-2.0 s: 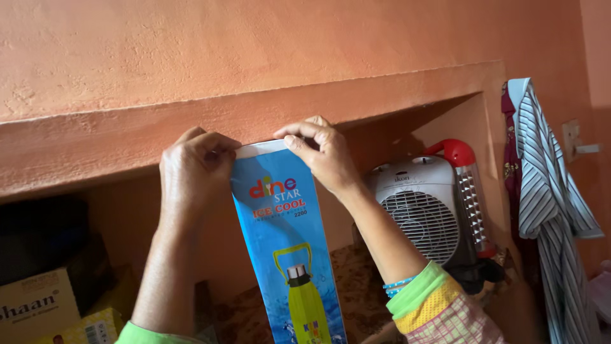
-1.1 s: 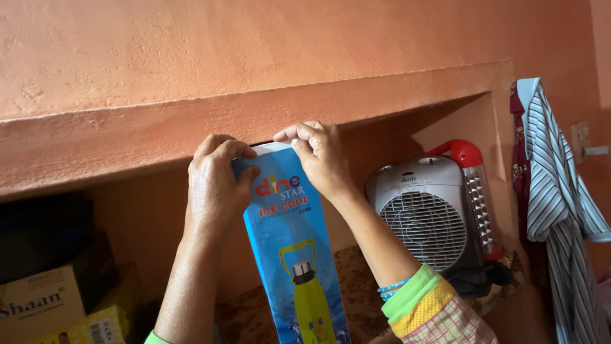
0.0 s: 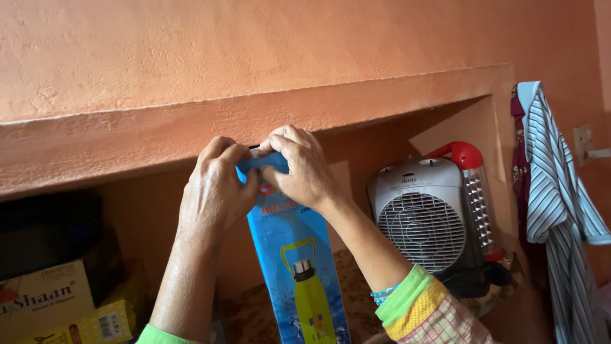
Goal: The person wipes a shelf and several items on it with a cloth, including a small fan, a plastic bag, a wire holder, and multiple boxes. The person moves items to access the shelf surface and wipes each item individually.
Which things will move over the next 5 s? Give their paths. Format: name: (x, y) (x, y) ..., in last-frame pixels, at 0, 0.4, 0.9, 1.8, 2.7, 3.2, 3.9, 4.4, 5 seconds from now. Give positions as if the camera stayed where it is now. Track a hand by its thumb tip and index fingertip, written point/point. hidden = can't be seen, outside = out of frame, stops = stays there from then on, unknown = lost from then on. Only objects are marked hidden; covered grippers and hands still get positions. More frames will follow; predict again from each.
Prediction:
blue water bottle box: (292, 248) (290, 250) (293, 253) (277, 256) (247, 248) (244, 240) (238, 238) (236, 239) (236, 242)
left hand: (253, 174)/(247, 160) (249, 176)/(242, 150) (251, 179)/(248, 158) (271, 265)/(240, 239) (246, 302)/(221, 267) (239, 299)/(222, 270) (240, 298)/(235, 278) (239, 302)/(234, 283) (241, 304)/(235, 289)
right hand: (265, 168)/(262, 153) (264, 176)/(264, 151) (267, 178)/(270, 147) (293, 297)/(293, 252) (271, 304)/(274, 250) (265, 300)/(273, 259) (262, 292)/(277, 272) (277, 290)/(281, 287) (278, 317)/(276, 298)

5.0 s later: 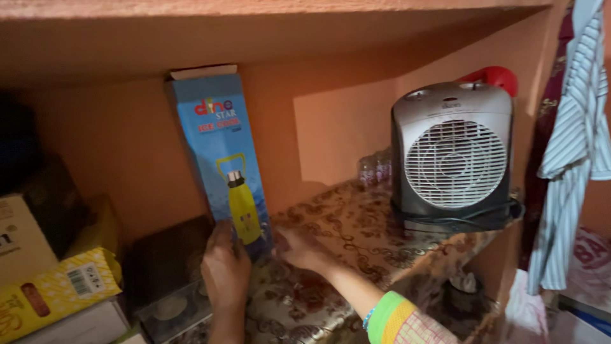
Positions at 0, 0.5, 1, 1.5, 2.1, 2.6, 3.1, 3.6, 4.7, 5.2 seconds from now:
blue water bottle box: (227, 170) (304, 202) stops
silver and black fan heater: (454, 157) (454, 157) (454, 157) (451, 155) (447, 153) (449, 155) (444, 158) (443, 159) (436, 164) (425, 163)
left hand: (234, 242)/(225, 225) (305, 230)/(296, 207) (394, 218)/(375, 196) (433, 198)/(404, 189) (440, 190)/(403, 181) (416, 182)/(391, 184) (397, 181)/(377, 186) (428, 185)/(382, 189) (425, 189)/(388, 189) (404, 187)/(383, 189)
right hand: (275, 252)/(269, 232) (356, 215)/(351, 201) (459, 177)/(513, 150) (469, 183)/(521, 160) (478, 195)/(512, 182) (480, 199)/(508, 181) (481, 200)/(514, 176) (513, 189)/(501, 181) (472, 221)/(508, 193) (467, 221)/(494, 185)

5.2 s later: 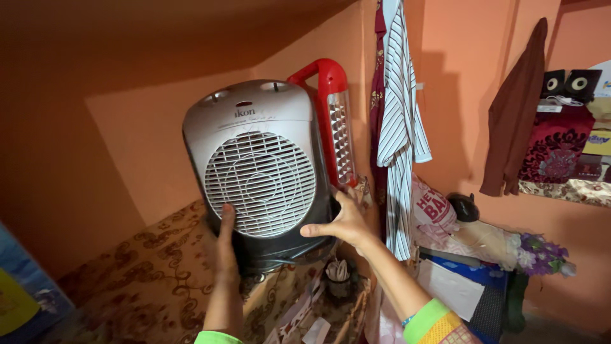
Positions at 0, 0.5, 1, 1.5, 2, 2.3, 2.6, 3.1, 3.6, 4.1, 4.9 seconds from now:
silver and black fan heater: (258, 175) (238, 185) (172, 206) (134, 212) (117, 212) (115, 211) (103, 209) (100, 206) (99, 206) (108, 202) (100, 209)
left hand: (230, 211)/(222, 209) (204, 216)/(181, 216) (142, 247)/(110, 245) (148, 266)/(64, 276) (134, 266)/(45, 282) (131, 265)/(44, 283) (119, 268)/(39, 287) (116, 273)/(42, 290) (128, 275)/(51, 282) (127, 278)/(59, 277) (120, 282)/(55, 278)
right hand: (304, 235)/(332, 186) (288, 242)/(317, 196) (235, 258)/(247, 200) (201, 255)/(221, 206) (184, 274)/(196, 202) (183, 276)/(190, 203) (175, 271)/(181, 201) (167, 265)/(180, 200) (168, 261)/(191, 203) (158, 260)/(175, 209) (164, 275)/(189, 211)

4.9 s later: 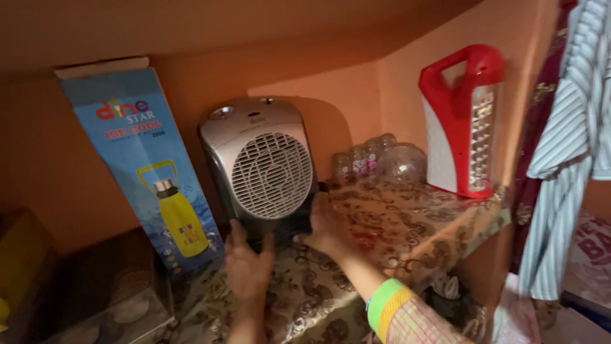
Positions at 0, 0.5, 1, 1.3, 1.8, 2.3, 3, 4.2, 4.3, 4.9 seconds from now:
left hand: (269, 235)/(230, 220) (262, 256)/(245, 241) outside outside outside outside outside outside outside outside
right hand: (296, 240)/(321, 190) (286, 271)/(276, 250) outside outside outside outside outside outside outside outside

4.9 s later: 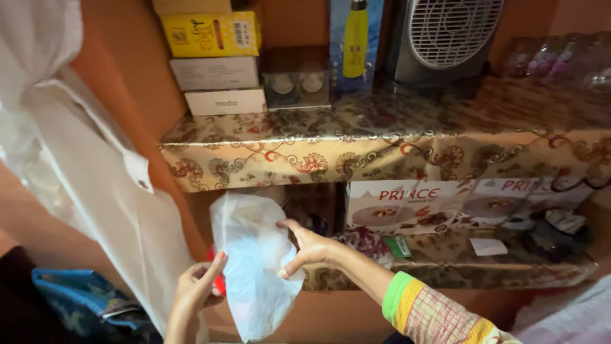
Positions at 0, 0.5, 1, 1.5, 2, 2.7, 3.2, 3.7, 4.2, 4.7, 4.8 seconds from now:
white plastic bag with red container: (254, 260) (190, 284) (119, 305) outside outside (255, 116) (305, 49) (302, 33) (298, 23) stops
left hand: (221, 256)/(222, 270) (111, 282)/(126, 293) (16, 299)/(35, 330) outside outside (176, 93)/(189, 117) (256, 42)/(261, 59) (266, 27)/(270, 40) (275, 23)/(270, 33) (272, 24)/(265, 23) (270, 19)/(264, 17)
right hand: (287, 278)/(279, 226) (251, 304)/(234, 234) outside/(182, 254) outside/(90, 285) outside/(62, 206) (312, 162)/(304, 76) (332, 87)/(347, 30) (326, 56)/(343, 12) (309, 80)/(329, 8) (306, 57)/(323, 8) (307, 47)/(323, 7)

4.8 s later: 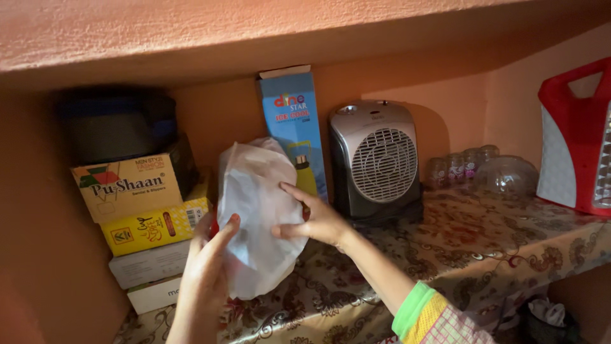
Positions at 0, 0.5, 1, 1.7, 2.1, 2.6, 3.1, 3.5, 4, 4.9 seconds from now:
white plastic bag with red container: (259, 216) (261, 211) (260, 206) (258, 206) (255, 204) (253, 200) (253, 197) (258, 197) (262, 189) (263, 189)
left hand: (234, 218)/(224, 206) (238, 211)/(241, 197) (249, 205)/(239, 197) (255, 214)/(232, 201) (249, 211)/(229, 201) (227, 201)/(226, 198) (271, 204)/(217, 176) (291, 218)/(255, 194) (298, 232)/(269, 178) (290, 233)/(265, 188)
right hand: (276, 235)/(281, 185) (279, 205)/(284, 179) (273, 245)/(283, 178) (268, 233)/(271, 183) (275, 283)/(272, 200) (283, 228)/(254, 193) (283, 227)/(257, 184) (294, 229)/(268, 187) (280, 182)/(274, 172) (274, 170)/(276, 158)

